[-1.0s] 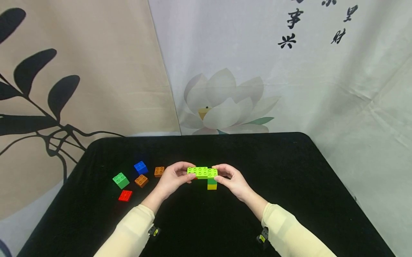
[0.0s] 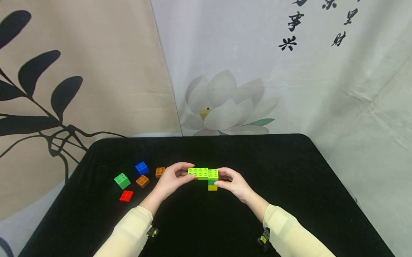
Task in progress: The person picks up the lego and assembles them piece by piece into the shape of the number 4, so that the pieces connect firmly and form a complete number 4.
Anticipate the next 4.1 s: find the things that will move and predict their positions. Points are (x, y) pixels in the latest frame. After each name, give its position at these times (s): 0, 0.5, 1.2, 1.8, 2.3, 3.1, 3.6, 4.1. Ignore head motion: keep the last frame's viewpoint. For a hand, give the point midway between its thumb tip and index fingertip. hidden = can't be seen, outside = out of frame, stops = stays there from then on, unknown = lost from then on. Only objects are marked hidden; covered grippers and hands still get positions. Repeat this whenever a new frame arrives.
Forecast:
flat red square brick: (126, 196) (126, 196) (126, 196) (126, 196) (126, 196) (127, 196) (126, 195) (134, 189)
left hand: (189, 171) (168, 174) (138, 178) (127, 191) (127, 195) (125, 194) (125, 194) (133, 188)

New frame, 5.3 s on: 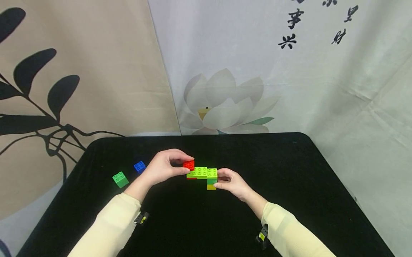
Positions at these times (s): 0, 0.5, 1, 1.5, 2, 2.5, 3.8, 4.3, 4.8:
flat red square brick: (189, 165) (204, 163) (211, 165) (212, 169) stops
left hand: (187, 164) (203, 163) (210, 164) (210, 168) stops

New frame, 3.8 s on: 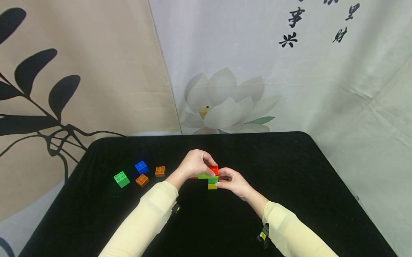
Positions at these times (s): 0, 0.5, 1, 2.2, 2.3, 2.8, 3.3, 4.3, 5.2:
left hand: (212, 170) (212, 170) (212, 170) (211, 171) (211, 170) (201, 163) (173, 159) (123, 160) (118, 173)

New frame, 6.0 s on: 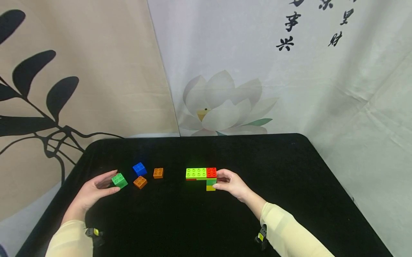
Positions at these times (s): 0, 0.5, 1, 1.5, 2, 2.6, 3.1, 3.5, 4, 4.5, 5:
green square brick: (120, 181) (120, 181) (117, 180) (124, 172) (148, 166) (179, 162) (197, 162) (207, 163) (211, 167) stops
left hand: (113, 178) (116, 180) (113, 178) (118, 170) (143, 164) (175, 161) (192, 160) (203, 162) (206, 166) stops

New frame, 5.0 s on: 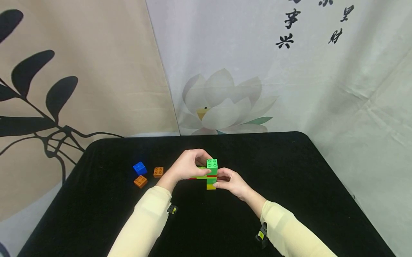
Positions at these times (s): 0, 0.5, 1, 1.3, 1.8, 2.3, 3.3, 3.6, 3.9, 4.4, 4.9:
left hand: (207, 167) (207, 167) (208, 168) (207, 168) (208, 168) (208, 165) (159, 156) (145, 154) (138, 155) (134, 162) (136, 164)

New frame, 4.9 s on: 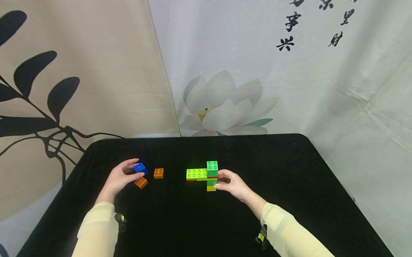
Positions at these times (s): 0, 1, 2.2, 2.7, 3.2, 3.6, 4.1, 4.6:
blue square brick: (140, 169) (145, 163) (187, 167) (189, 168) stops
left hand: (136, 165) (141, 159) (184, 165) (187, 165) stops

